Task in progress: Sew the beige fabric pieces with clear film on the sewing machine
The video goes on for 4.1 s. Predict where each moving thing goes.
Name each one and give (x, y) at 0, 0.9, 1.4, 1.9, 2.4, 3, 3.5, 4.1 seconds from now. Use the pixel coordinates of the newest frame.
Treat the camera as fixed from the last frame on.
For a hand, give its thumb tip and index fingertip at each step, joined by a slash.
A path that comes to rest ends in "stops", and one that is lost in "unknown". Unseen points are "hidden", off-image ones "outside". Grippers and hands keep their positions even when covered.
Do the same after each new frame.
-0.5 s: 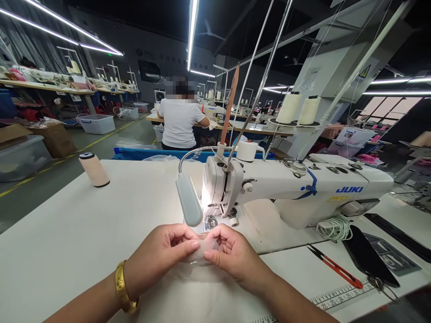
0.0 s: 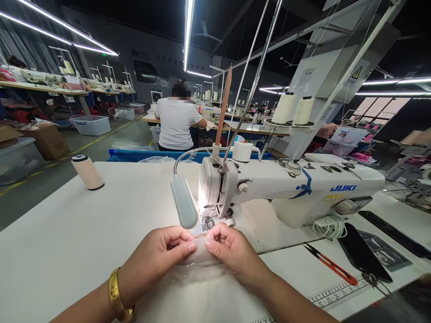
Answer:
left hand: (199, 243)/(191, 257) (194, 255)/(181, 273) (204, 242)/(191, 238) (198, 224)/(189, 225) (205, 244)/(200, 234) (201, 244)/(200, 233) (201, 243)/(200, 234) (200, 246)/(200, 253)
right hand: (204, 241)/(210, 247) (206, 249)/(213, 260) (215, 264)/(220, 272) (221, 255)/(208, 261) (216, 253)/(205, 254) (216, 253)/(207, 254) (215, 252)/(205, 250) (215, 253)/(204, 250)

